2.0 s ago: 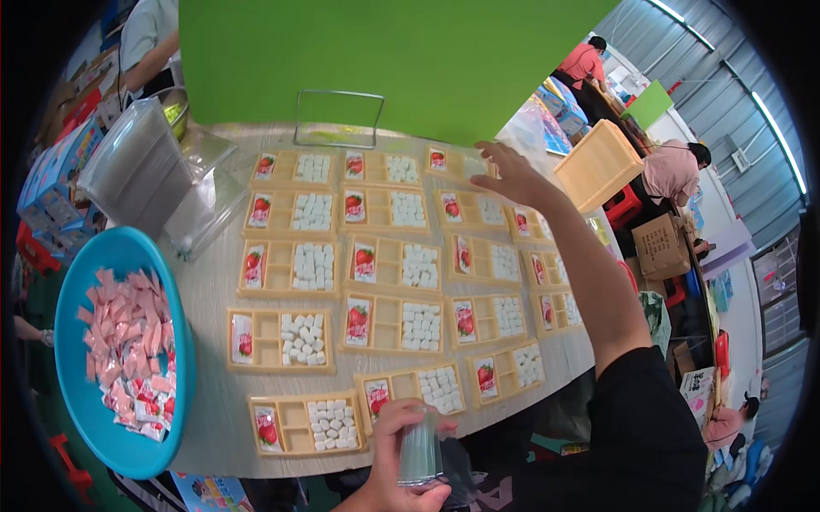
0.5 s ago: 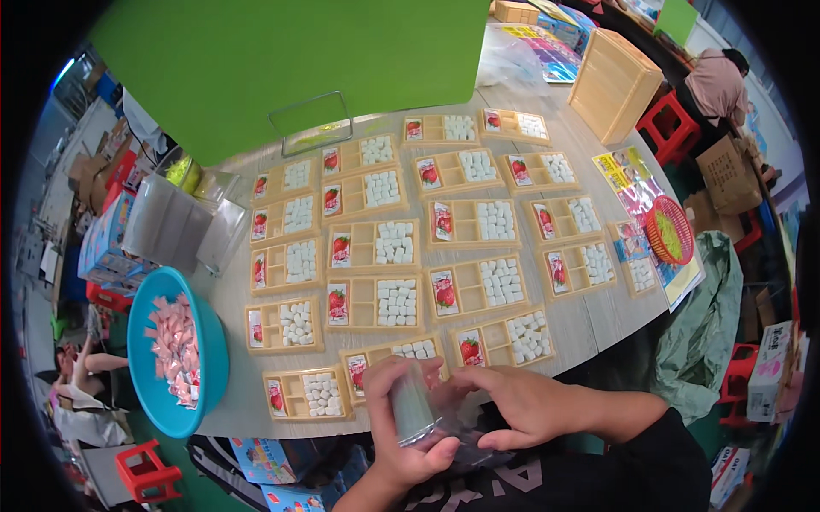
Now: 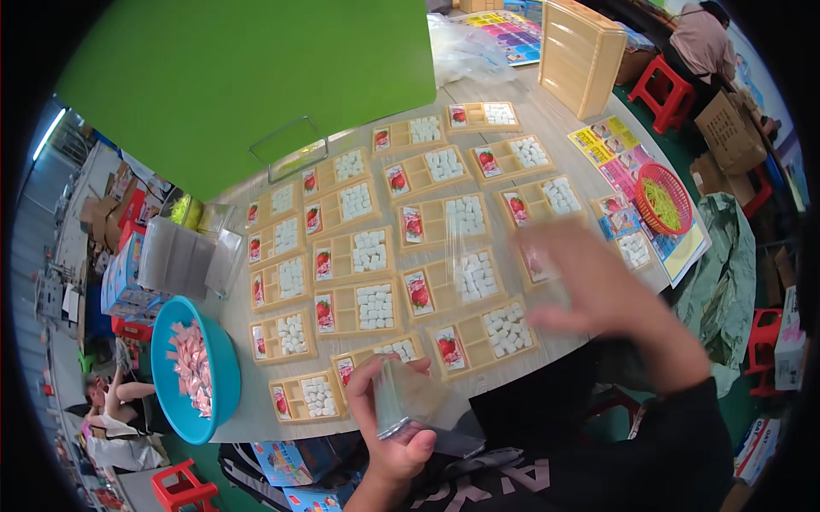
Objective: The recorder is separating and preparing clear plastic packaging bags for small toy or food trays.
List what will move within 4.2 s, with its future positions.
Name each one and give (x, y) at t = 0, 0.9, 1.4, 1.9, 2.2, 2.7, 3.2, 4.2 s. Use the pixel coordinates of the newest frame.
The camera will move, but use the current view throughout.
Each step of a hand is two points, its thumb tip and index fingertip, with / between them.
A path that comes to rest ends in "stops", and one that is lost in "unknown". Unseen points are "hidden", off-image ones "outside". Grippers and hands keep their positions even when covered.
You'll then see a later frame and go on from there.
stack of clear plastic lids: (420, 410) (421, 411) (419, 407) (412, 398) (412, 405) (419, 397) (425, 390) (436, 388)
clear plastic lid: (493, 256) (484, 115) (481, 112) (481, 112) (481, 112) hidden hidden hidden
left hand: (434, 437)/(372, 357) (421, 441)/(371, 358) (415, 431)/(370, 345) (417, 426)/(373, 341) (421, 420)/(372, 346) (436, 407)/(383, 338) (449, 397)/(391, 333) (463, 388)/(403, 333)
right hand: (528, 313)/(515, 236) (489, 125)/(480, 108) (487, 148)/(474, 106) (447, 446)/(432, 370) (458, 452)/(432, 365) (458, 426)/(442, 372) (460, 420)/(449, 371) (468, 416)/(459, 366)

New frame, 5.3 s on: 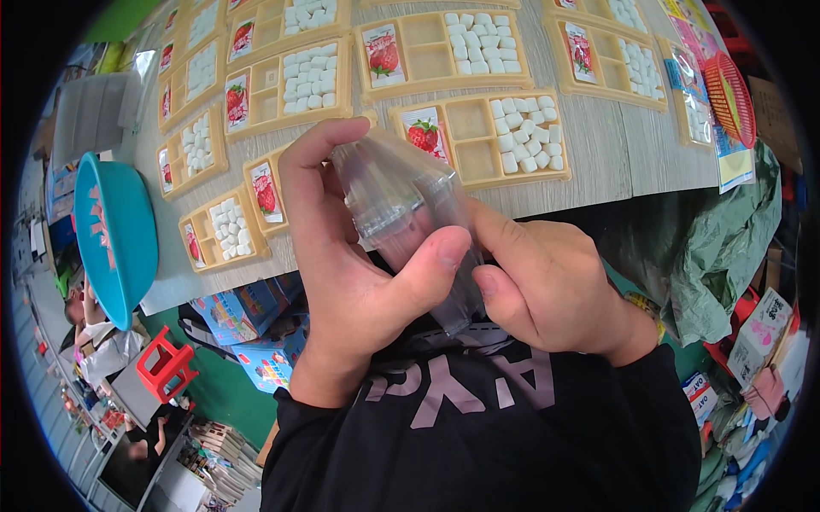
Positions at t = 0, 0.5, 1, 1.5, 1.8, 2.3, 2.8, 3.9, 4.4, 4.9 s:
stack of clear plastic lids: (405, 223) (407, 229) (404, 231) (411, 231) (419, 240) (418, 229) (415, 229) (407, 235) (403, 236) (368, 224)
left hand: (477, 239)/(354, 120) (472, 250)/(358, 126) (454, 250)/(357, 127) (467, 266)/(354, 125) (470, 273)/(373, 127) (474, 266)/(361, 124) (475, 264)/(356, 124) (465, 267)/(360, 137) (442, 267)/(360, 139) (413, 285)/(335, 145)
right hand: (481, 276)/(453, 192) (474, 275)/(461, 211) (474, 275)/(461, 209) (470, 286)/(464, 221) (464, 295)/(464, 213) (467, 279)/(464, 216) (466, 281)/(458, 221) (459, 287)/(452, 222) (453, 283)/(448, 226) (425, 280)/(434, 242)

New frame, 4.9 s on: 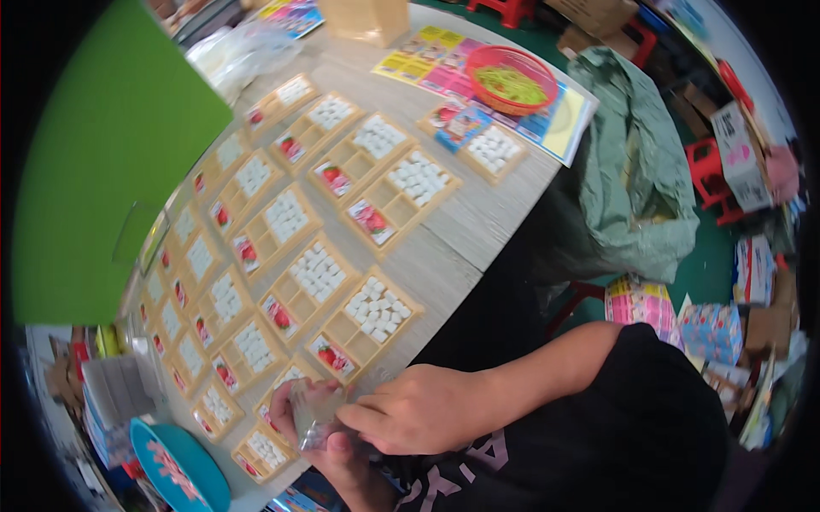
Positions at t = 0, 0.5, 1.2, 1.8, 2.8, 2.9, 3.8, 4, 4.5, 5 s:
stack of clear plastic lids: (318, 420) (320, 418) (313, 426) (302, 421) (297, 420) (299, 424) (312, 446) (312, 450) (319, 441) (329, 432)
left hand: (338, 441)/(286, 384) (328, 437)/(291, 384) (327, 445)/(284, 392) (319, 443)/(284, 386) (315, 435)/(279, 389) (312, 435)/(276, 392) (330, 451)/(297, 417) (314, 470)/(279, 429) (302, 463)/(274, 405) (312, 439)/(285, 388)
right hand: (372, 430)/(358, 410) (365, 433)/(362, 416) (363, 436)/(362, 419) (353, 434)/(344, 418) (351, 444)/(345, 418) (356, 443)/(347, 420) (364, 463)/(335, 433) (362, 468)/(326, 425) (360, 454)/(329, 421) (364, 444)/(334, 411)

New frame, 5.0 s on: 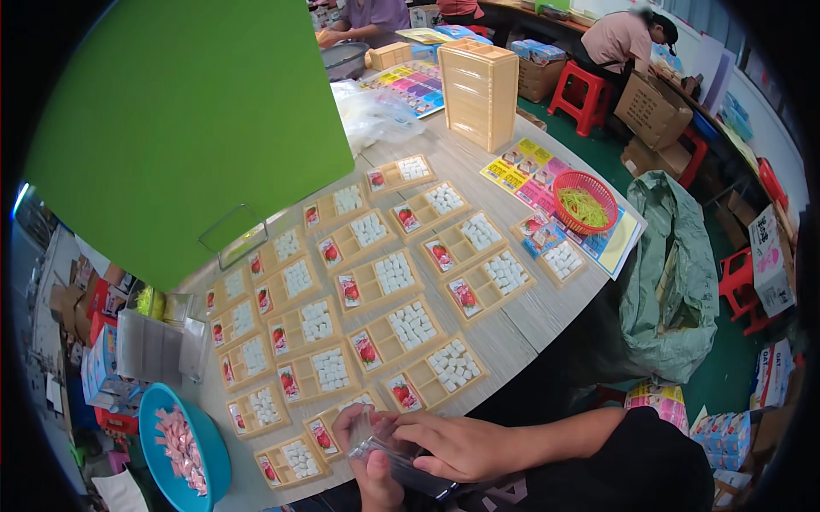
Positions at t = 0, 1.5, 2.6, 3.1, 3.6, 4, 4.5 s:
stack of clear plastic lids: (388, 451) (409, 436) (407, 441) (400, 432) stops
left hand: (379, 450)/(354, 408) (413, 426)/(379, 390) (411, 432)/(375, 393) (411, 423)/(360, 391) (417, 424)/(364, 392) (421, 427)/(366, 392) (423, 428)/(369, 392)
right hand: (417, 467)/(398, 435) (443, 458)/(440, 444) (451, 442)/(448, 436) (443, 453)/(423, 423) (444, 446)/(423, 417) (435, 447)/(425, 420) (446, 438)/(430, 421)

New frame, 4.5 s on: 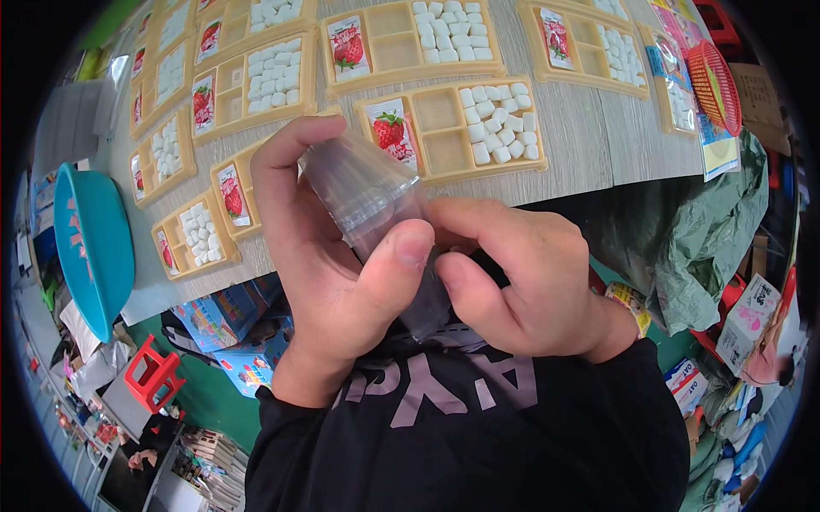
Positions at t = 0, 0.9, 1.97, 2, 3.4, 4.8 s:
stack of clear plastic lids: (374, 215) (382, 235) (374, 242) (373, 241) (342, 289) (294, 291)
left hand: (425, 231)/(326, 118) (442, 264)/(319, 143) (451, 275)/(311, 154) (449, 276)/(308, 156) (244, 336)/(303, 171) (224, 344)/(298, 180)
right hand: (447, 257)/(431, 213) (447, 279)/(441, 246) (446, 277)/(449, 238) (445, 277)/(447, 236) (418, 338)/(404, 187) outside

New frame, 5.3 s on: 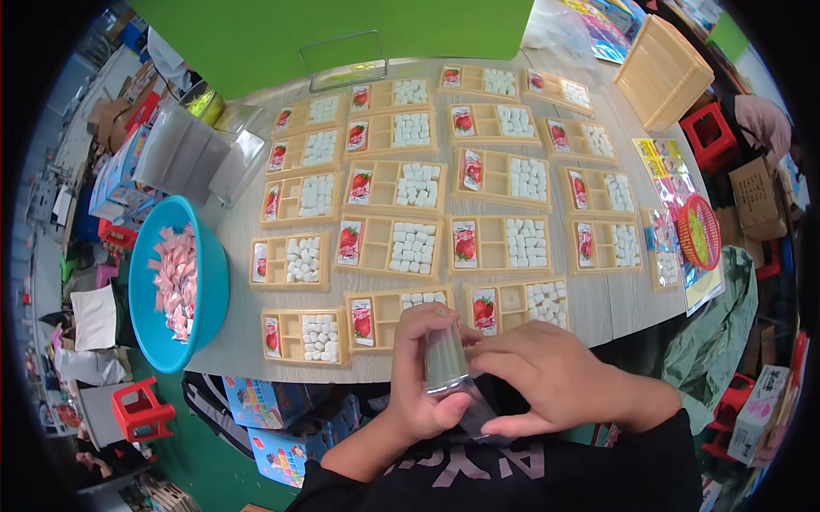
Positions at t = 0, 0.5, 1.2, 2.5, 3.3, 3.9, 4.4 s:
stack of clear plastic lids: (452, 378) (449, 373) (454, 386) (460, 395) (463, 391) (458, 382) (455, 380)
left hand: (472, 403)/(443, 312) (474, 400)/(430, 314) (470, 412)/(439, 327) (490, 419)/(452, 351) (489, 414)/(454, 346) (490, 412)/(445, 332) (484, 408)/(441, 327)
right hand: (489, 425)/(475, 365) (472, 412)/(466, 355) (476, 423)/(471, 357) (487, 429)/(492, 383) (489, 429)/(495, 381) (493, 409)/(489, 372) (489, 407)/(484, 370)

